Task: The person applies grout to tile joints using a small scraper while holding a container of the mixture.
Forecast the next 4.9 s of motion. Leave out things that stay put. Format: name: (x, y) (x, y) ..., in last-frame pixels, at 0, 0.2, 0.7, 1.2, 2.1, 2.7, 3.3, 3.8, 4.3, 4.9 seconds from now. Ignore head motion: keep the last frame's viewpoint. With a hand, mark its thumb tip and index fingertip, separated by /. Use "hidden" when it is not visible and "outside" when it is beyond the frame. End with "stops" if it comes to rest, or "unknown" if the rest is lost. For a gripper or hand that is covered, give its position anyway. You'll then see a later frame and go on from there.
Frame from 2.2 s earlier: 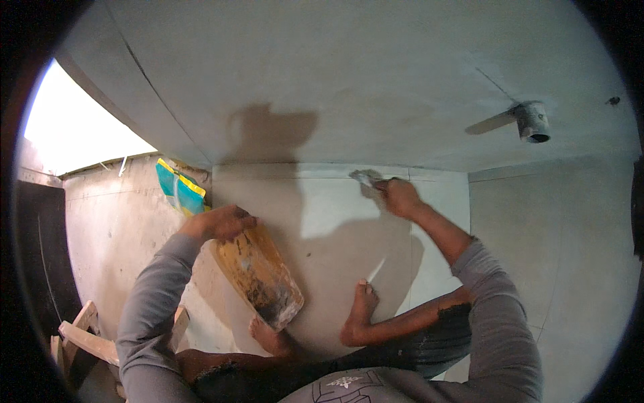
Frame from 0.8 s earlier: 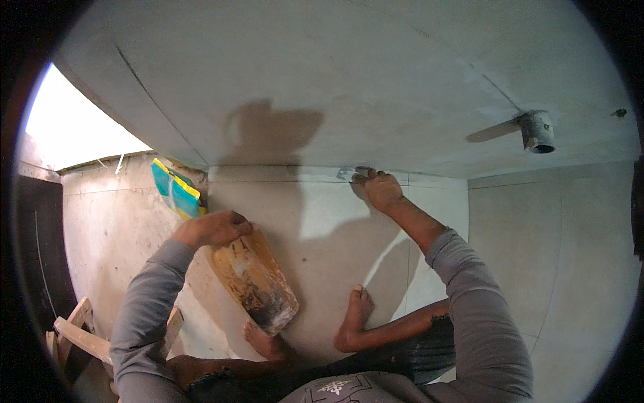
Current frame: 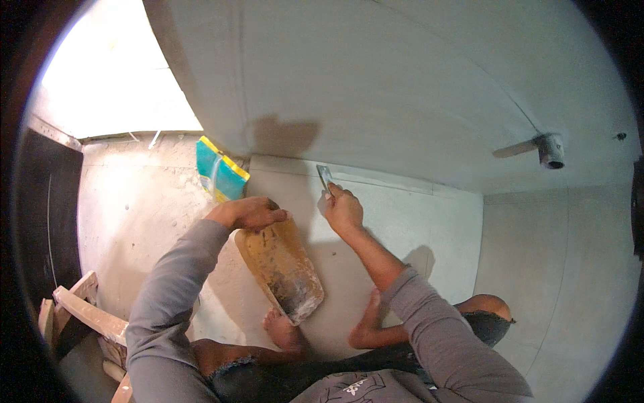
small metal scraper: (327, 182) (323, 176) (328, 175) (334, 177) (381, 179) (339, 181) (341, 184) (363, 177) (400, 185) (315, 174)
left hand: (290, 217)/(277, 221) (283, 216)/(272, 221) (284, 216)/(273, 223) (283, 214)/(271, 222) (286, 214)/(274, 220) (281, 212)/(268, 222) (284, 212)/(271, 221) (284, 212)/(273, 217) (290, 210)/(275, 219) (283, 210)/(262, 224)
right hand: (329, 197)/(332, 185) (319, 191)/(325, 180) (326, 190)/(331, 184) (330, 190)/(334, 187) (385, 191)/(383, 182) (334, 196)/(339, 184) (343, 196)/(342, 187) (368, 187)/(370, 181) (409, 200)/(406, 193) (312, 191)/(316, 178)

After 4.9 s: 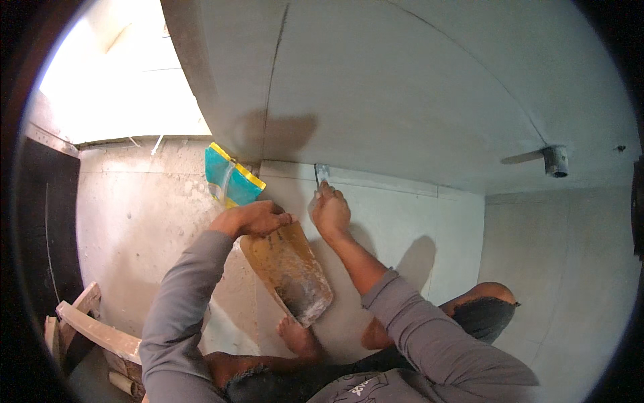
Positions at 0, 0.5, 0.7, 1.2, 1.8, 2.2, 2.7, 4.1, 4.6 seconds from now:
orange plastic grout container: (287, 270) (284, 267) (287, 267) (284, 272) (280, 274) (278, 270) (275, 273) stops
small metal scraper: (323, 179) (314, 179) (314, 183) (324, 190) (310, 176) (313, 174) (308, 172) (333, 186) (302, 171)
left hand: (296, 218)/(273, 231) (284, 219)/(268, 231) (290, 217)/(269, 231) (290, 222)/(267, 234) (286, 224)/(270, 232) (286, 217)/(267, 222) (281, 220)/(257, 227) (278, 222)/(253, 232) (278, 223)/(253, 234)
right hand: (320, 197)/(324, 183) (312, 197)/(316, 188) (313, 200)/(315, 193) (320, 201)/(323, 194) (309, 194)/(313, 183) (308, 198)/(310, 187) (303, 192)/(305, 183) (342, 199)/(341, 189) (298, 191)/(301, 183)

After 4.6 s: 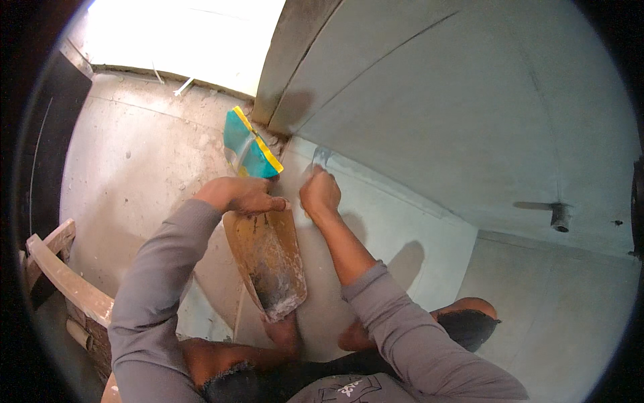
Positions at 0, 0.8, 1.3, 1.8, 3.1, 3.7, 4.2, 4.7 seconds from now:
small metal scraper: (320, 162) (318, 157) (306, 160) (303, 161) (335, 164) (324, 166) (325, 156) (390, 183)
left hand: (289, 209)/(256, 213) (292, 210)/(256, 215) (288, 210)/(257, 213) (287, 210)/(257, 210) (285, 209)/(266, 192) (284, 208)/(256, 207) (293, 210)/(256, 214) (287, 210)/(265, 203)
right hand: (311, 181)/(316, 174) (310, 176)/(316, 165) (301, 173)/(304, 168) (302, 176)/(304, 169) (329, 181)/(334, 171) (318, 182)/(321, 178) (335, 166)/(337, 160) (400, 196)/(394, 186)

